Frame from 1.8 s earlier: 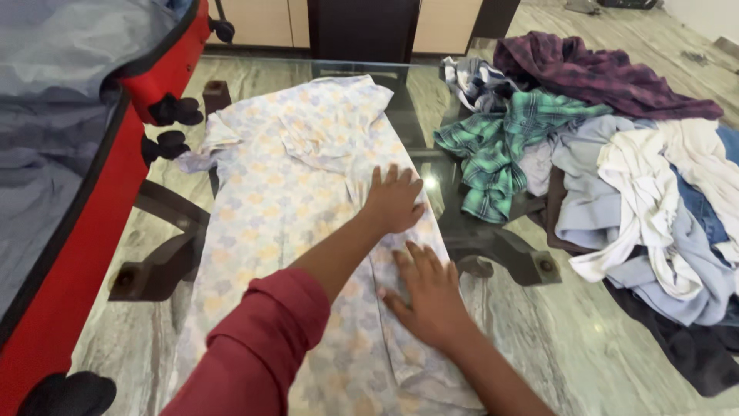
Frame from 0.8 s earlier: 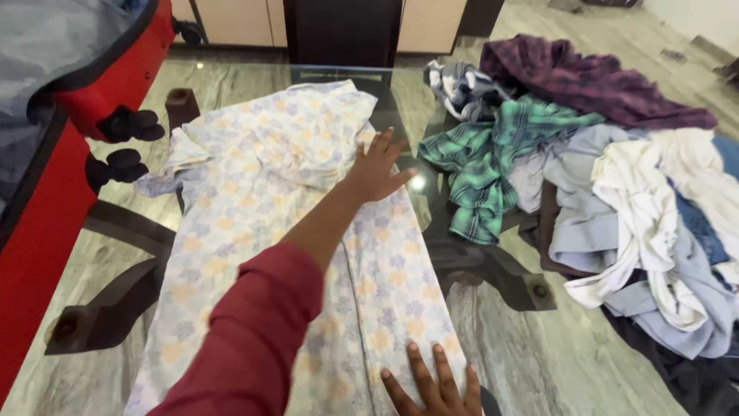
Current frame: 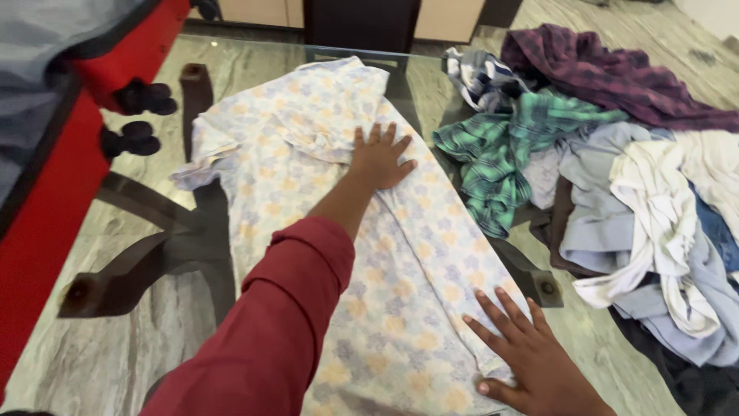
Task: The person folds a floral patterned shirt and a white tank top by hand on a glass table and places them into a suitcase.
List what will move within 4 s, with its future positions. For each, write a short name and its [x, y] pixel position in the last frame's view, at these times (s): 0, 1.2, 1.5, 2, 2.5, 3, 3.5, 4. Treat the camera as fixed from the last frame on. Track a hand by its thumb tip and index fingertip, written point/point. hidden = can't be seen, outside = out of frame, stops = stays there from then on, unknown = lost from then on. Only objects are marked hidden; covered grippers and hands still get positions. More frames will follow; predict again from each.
floral patterned shirt: [364, 237] [365, 239] [390, 230] [397, 219] [404, 224] [401, 225] [401, 219] [394, 224]
left hand: [415, 159]/[408, 131] [191, 110]/[187, 103] [238, 73]/[225, 53] [335, 82]/[314, 59] [339, 149]/[355, 136] [367, 156]/[367, 149] [357, 175]/[362, 156] [356, 182]/[362, 147]
right hand: [476, 383]/[469, 317] [336, 397]/[323, 387] [416, 374]/[402, 361] [437, 369]/[441, 351] [450, 371]/[449, 352] [466, 377]/[468, 351] [397, 320]/[397, 297] [328, 295]/[326, 249]

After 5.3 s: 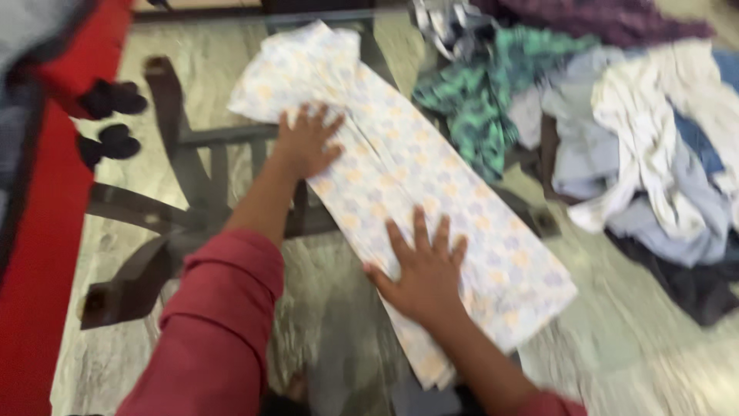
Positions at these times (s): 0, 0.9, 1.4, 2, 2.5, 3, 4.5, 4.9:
floral patterned shirt: [393, 185] [384, 166] [352, 188] [341, 223] [336, 221] [333, 221] [267, 214] [268, 217]
left hand: [341, 148]/[341, 114] [356, 118]/[364, 99] [306, 151]/[304, 127] [346, 219]/[348, 180] [344, 227]/[344, 192] [347, 224]/[345, 188] [340, 225]/[340, 191] [337, 225]/[339, 192]
right hand: [364, 267]/[391, 219] [372, 260]/[389, 220] [401, 290]/[397, 241] [359, 260]/[378, 211] [465, 248]/[491, 213] [570, 254]/[593, 262] [373, 204]/[383, 172] [376, 260]/[387, 213]

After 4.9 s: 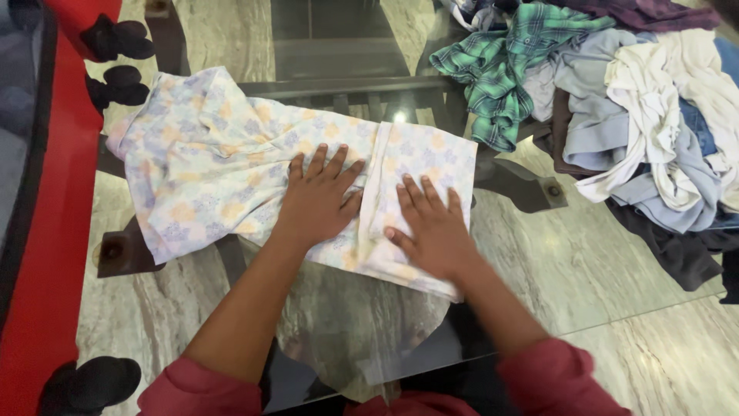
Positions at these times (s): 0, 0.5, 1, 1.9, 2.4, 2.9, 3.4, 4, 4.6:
floral patterned shirt: [289, 185] [305, 184] [310, 195] [388, 229] [356, 225] [353, 217] [348, 213] [348, 213] [362, 216]
left hand: [357, 194]/[358, 162] [350, 183]/[343, 144] [449, 321]/[446, 274] [490, 325]/[485, 279] [373, 302]/[381, 275] [428, 271]/[408, 227] [421, 267]/[391, 213] [421, 271]/[388, 215] [391, 304]/[395, 291]
right hand: [394, 228]/[404, 184] [447, 194]/[461, 166] [444, 202]/[459, 197] [506, 192]/[518, 163] [382, 183]/[385, 166] [420, 191]/[408, 177] [388, 212]/[365, 179] [423, 195]/[413, 153] [455, 232]/[471, 214]

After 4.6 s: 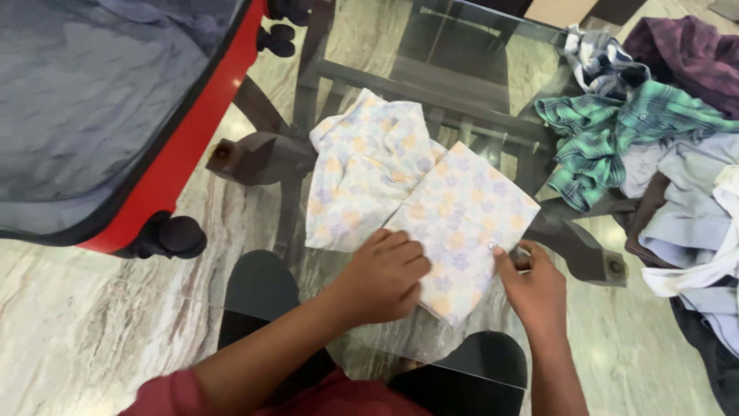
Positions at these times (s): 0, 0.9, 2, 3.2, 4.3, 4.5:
floral patterned shirt: [416, 202] [433, 220] [449, 228] [444, 231] [433, 251] [431, 251]
left hand: [410, 282]/[418, 274] [443, 290]/[461, 268] [434, 252]/[435, 219] [448, 274]/[431, 211] [371, 247]/[352, 214] [372, 242]/[353, 221]
right hand: [496, 251]/[519, 245] [517, 259]/[540, 246] [481, 210]/[472, 196] [471, 240]/[482, 254] [520, 271]/[531, 260] [513, 263]/[528, 255]

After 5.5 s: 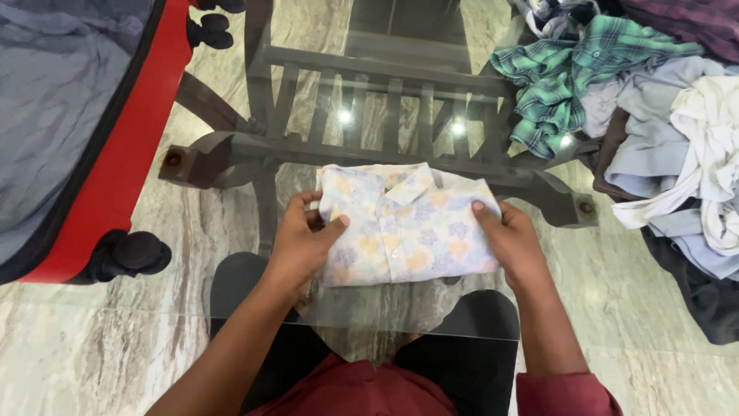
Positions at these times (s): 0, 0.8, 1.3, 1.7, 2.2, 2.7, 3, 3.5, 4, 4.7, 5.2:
left hand: [341, 213]/[324, 192] [320, 174]/[337, 165] [328, 176]/[329, 168] [334, 163]/[324, 168] [329, 165]/[329, 158] [334, 173]/[328, 167] [337, 177]/[335, 170] [333, 181]/[326, 166] [335, 188]/[329, 173] [345, 157]/[344, 145] [358, 160]/[352, 146]
right hand: [479, 209]/[472, 208] [383, 198]/[392, 166] [377, 205]/[383, 174] [379, 210]/[371, 189] [382, 209]/[371, 190] [382, 204]/[375, 183] [383, 202]/[376, 185] [377, 209]/[384, 199] [372, 215]/[382, 201] [370, 214]/[381, 200] [386, 186]/[389, 170]

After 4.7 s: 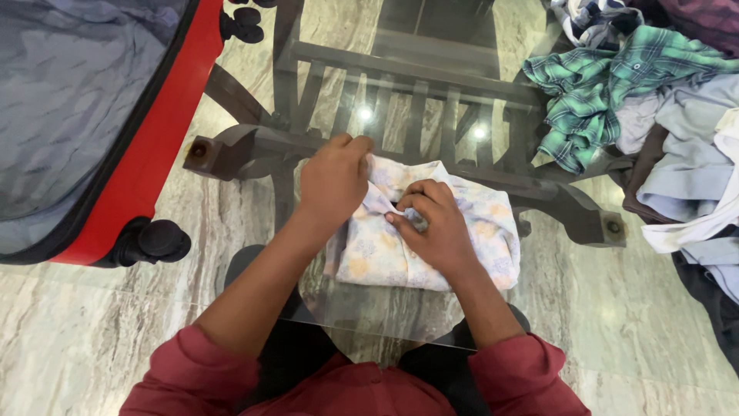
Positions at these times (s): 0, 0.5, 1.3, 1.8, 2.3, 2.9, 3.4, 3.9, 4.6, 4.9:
floral patterned shirt: [424, 229] [423, 228] [413, 233] [410, 226] [387, 221] [136, 123] outside [8, 161] hidden hidden
left hand: [366, 161]/[367, 148] [379, 164]/[374, 150] [347, 238]/[331, 243] [361, 239]/[325, 217] [330, 233]/[323, 189] outside outside outside [362, 206]/[361, 183] [388, 197]/[385, 189]
right hand: [388, 220]/[401, 207] [406, 193]/[410, 176] [494, 239]/[509, 237] [472, 232]/[505, 243] [436, 216]/[453, 197] [273, 87]/[289, 47] [36, 113]/[63, 65] [27, 154]/[42, 141] [477, 130]/[483, 130] [694, 166]/[707, 158]

